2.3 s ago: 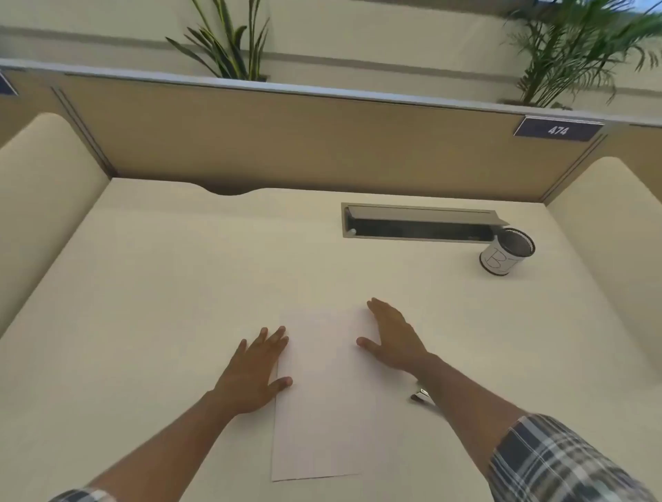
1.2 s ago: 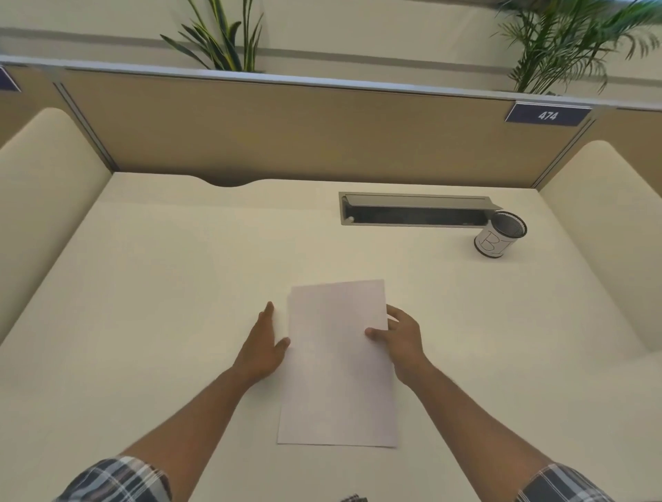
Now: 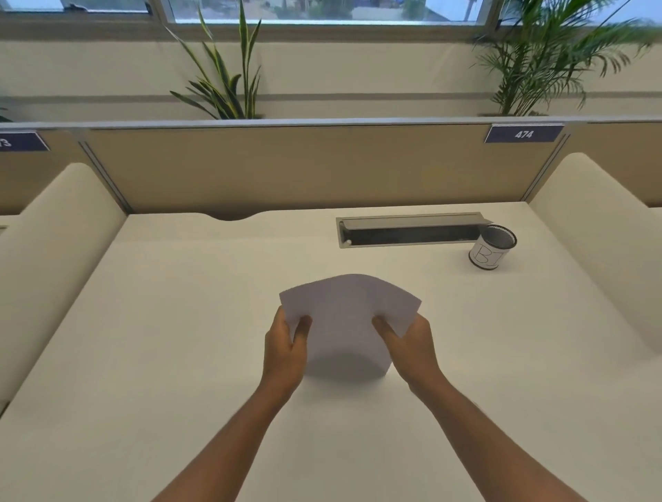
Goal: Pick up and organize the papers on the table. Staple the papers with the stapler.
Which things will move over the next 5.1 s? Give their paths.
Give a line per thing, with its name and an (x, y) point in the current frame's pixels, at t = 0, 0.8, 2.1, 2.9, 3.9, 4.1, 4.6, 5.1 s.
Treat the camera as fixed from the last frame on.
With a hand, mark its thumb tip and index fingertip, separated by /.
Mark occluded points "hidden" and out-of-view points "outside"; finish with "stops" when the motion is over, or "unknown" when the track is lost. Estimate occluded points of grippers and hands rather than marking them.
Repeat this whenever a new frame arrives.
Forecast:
stack of white papers: (346, 326) (334, 319) (326, 309) (343, 321) (328, 326) (326, 328) (325, 325) (316, 312)
small metal stapler: (429, 387) (429, 387) (429, 387) (429, 387) (429, 387) (430, 385) (418, 387) (393, 403)
left hand: (305, 315)/(305, 301) (277, 308)/(222, 284) (291, 299)/(254, 269) (301, 336)/(298, 323) (297, 356)/(297, 346) (295, 358)/(295, 347) (296, 354)/(295, 345) (288, 347)/(286, 338)
right hand: (375, 315)/(379, 305) (390, 312)/(390, 304) (373, 309)/(371, 310) (374, 333)/(372, 328) (413, 361)/(413, 353) (415, 398)/(426, 376) (415, 395)/(411, 384) (393, 389)/(379, 389)

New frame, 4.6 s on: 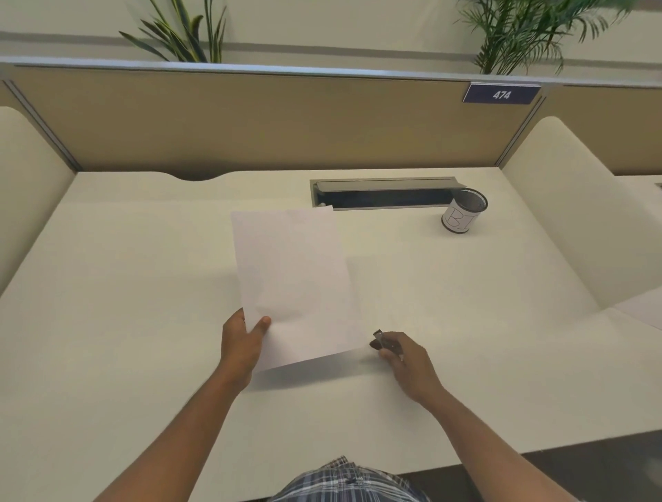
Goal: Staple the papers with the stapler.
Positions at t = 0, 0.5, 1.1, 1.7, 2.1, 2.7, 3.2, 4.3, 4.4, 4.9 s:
stack of white papers: (295, 287) (285, 274) (289, 274) (291, 273) (291, 274) (292, 277) (293, 276) (288, 273) (289, 273) (278, 274)
small metal stapler: (386, 343) (359, 359) (361, 349) (359, 347) (358, 348) (361, 351) (362, 349) (361, 342) (364, 342) (375, 336)
left hand: (265, 316)/(264, 307) (257, 309)/(255, 300) (259, 309)/(256, 300) (259, 309)/(258, 301) (259, 310)/(257, 301) (259, 312)/(258, 304) (260, 310)/(259, 303) (256, 305)/(255, 297) (258, 305)/(257, 298) (252, 308)/(250, 300)
right hand: (383, 351)/(380, 342) (362, 346)/(349, 346) (359, 340)/(351, 342) (356, 338)/(350, 346) (356, 339)/(352, 349) (357, 340)/(352, 351) (359, 338)/(353, 354) (360, 321)/(349, 342) (366, 317)/(352, 341) (391, 316)/(365, 325)

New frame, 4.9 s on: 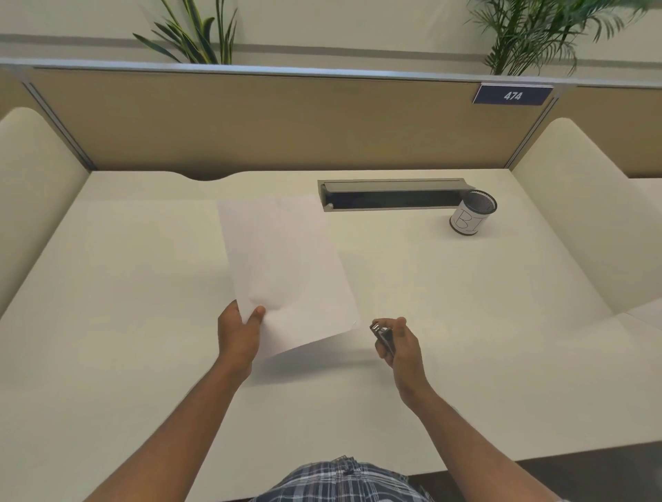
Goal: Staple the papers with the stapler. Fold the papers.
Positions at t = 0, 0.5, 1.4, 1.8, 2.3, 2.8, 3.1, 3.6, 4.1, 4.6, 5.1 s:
stack of white papers: (287, 273) (289, 277) (294, 301) (284, 302) (297, 304) (300, 302) (305, 300) (315, 302) (319, 313) (316, 308) (314, 319)
small metal stapler: (383, 336) (386, 343) (397, 350) (404, 354) stops
left hand: (260, 306)/(258, 298) (263, 309)/(265, 304) (260, 316)/(257, 315) (329, 331)/(330, 318) (327, 325)/(329, 323) (321, 318)/(323, 320) (317, 309)/(320, 307) (308, 290)/(315, 289) (317, 291)/(318, 291) (308, 280)/(305, 271) (292, 262)/(295, 258)
right hand: (399, 317)/(372, 326) (386, 354)/(388, 337) (360, 321)/(355, 319) (340, 324)/(336, 323) (339, 324)/(338, 326) (336, 321)/(330, 328) (330, 315)/(331, 317) (327, 298)/(326, 297) (328, 296)/(327, 297) (317, 280)/(310, 270) (318, 266)/(316, 258)

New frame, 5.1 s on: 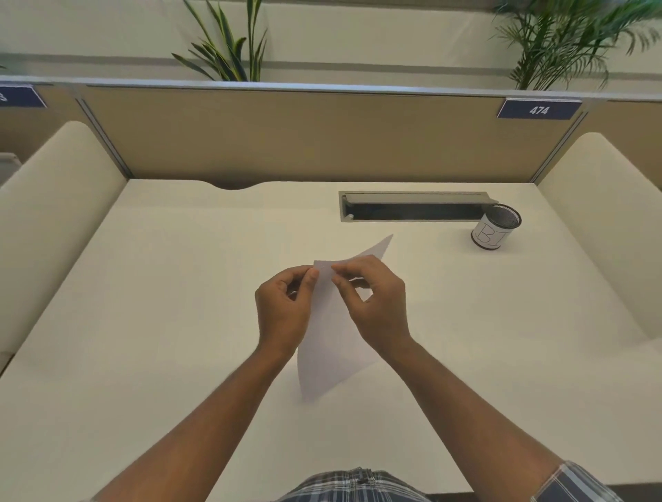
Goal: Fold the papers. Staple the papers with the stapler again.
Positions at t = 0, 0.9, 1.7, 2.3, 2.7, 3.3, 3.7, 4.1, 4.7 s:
stack of white papers: (333, 326) (314, 345) (297, 365) (307, 377) (329, 376) (337, 370) (334, 371) (337, 366) (343, 372)
small metal stapler: (423, 366) (423, 366) (406, 356) (368, 325) (355, 322) (359, 318) (358, 318) (359, 313) (364, 322)
left hand: (314, 270)/(317, 266) (320, 277)/(325, 279) (324, 294)/(326, 294) (331, 296)/(334, 293) (346, 295)/(347, 296) (349, 295)/(354, 288) (343, 297)/(352, 289) (343, 297)/(351, 286) (352, 308)/(362, 297)
right hand: (338, 274)/(337, 266) (357, 280)/(359, 271) (413, 369)/(416, 364) (370, 318)/(365, 318) (358, 310)/(342, 316) (361, 306)/(350, 311) (360, 306)/(349, 314) (361, 301)/(350, 307) (365, 293)/(360, 307)

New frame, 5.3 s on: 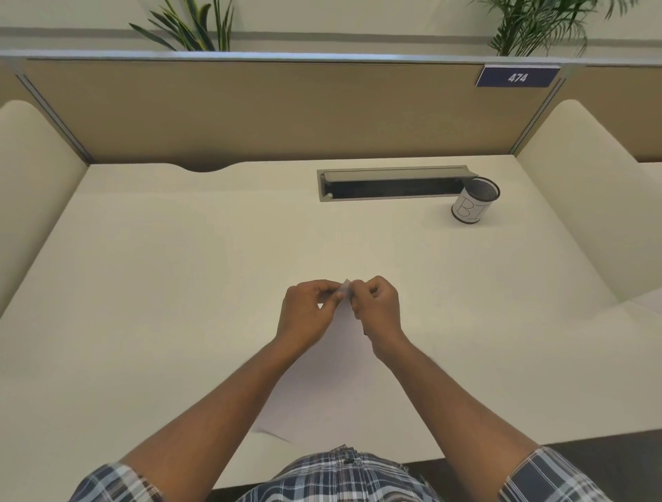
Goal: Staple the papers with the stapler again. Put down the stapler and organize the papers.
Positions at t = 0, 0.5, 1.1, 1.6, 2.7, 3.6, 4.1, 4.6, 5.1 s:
stack of white papers: (326, 371) (338, 363) (340, 355) (340, 355) (333, 364) (324, 349) (326, 353) stops
small metal stapler: (364, 309) (383, 313) (363, 305) (359, 299) (361, 301) (392, 300) (418, 294) (438, 289) (454, 285)
left hand: (347, 286)/(348, 289) (351, 286)/(353, 280) (350, 280)/(353, 275) (347, 284)/(353, 274) (350, 291)/(357, 283) (324, 276)/(328, 274) (319, 284)/(321, 280) stops
right hand: (353, 285)/(362, 298) (376, 287)/(382, 296) (364, 287)/(357, 296) (359, 285)/(353, 282) (354, 280)/(365, 297) (383, 281)/(392, 291) (438, 298)/(443, 293) (454, 294)/(448, 294) (466, 286)/(455, 285)

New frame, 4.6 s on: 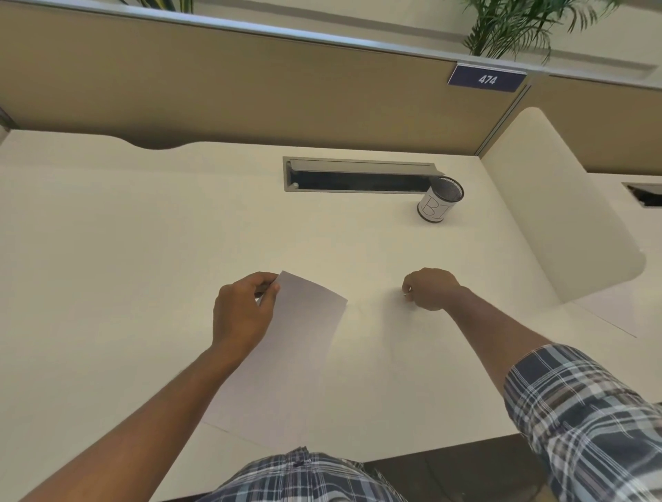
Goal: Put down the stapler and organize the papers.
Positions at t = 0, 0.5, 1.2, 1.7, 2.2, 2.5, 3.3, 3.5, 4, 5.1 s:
stack of white papers: (279, 357) (280, 361) (280, 358) (278, 357) (285, 328) (284, 302) (264, 291) (272, 292) (277, 274) (289, 256)
small metal stapler: (398, 290) (414, 285) (428, 289) (427, 294) (435, 309) stops
left hand: (274, 284)/(278, 280) (275, 288)/(279, 282) (275, 285)/(279, 279) (274, 284)/(279, 279) (256, 264)/(258, 258) (233, 266)/(240, 264) (232, 262)/(245, 259) (243, 255)/(235, 233) (209, 291)/(198, 283) (248, 271)/(245, 263)
right hand: (414, 294)/(408, 292) (426, 286)/(415, 284) (437, 297)/(434, 294) (429, 295)/(435, 293) (336, 299)/(329, 297) (325, 282)/(324, 275) (325, 253)/(338, 208) (323, 264)/(322, 272) (338, 281)/(342, 277) (333, 270)/(331, 264)

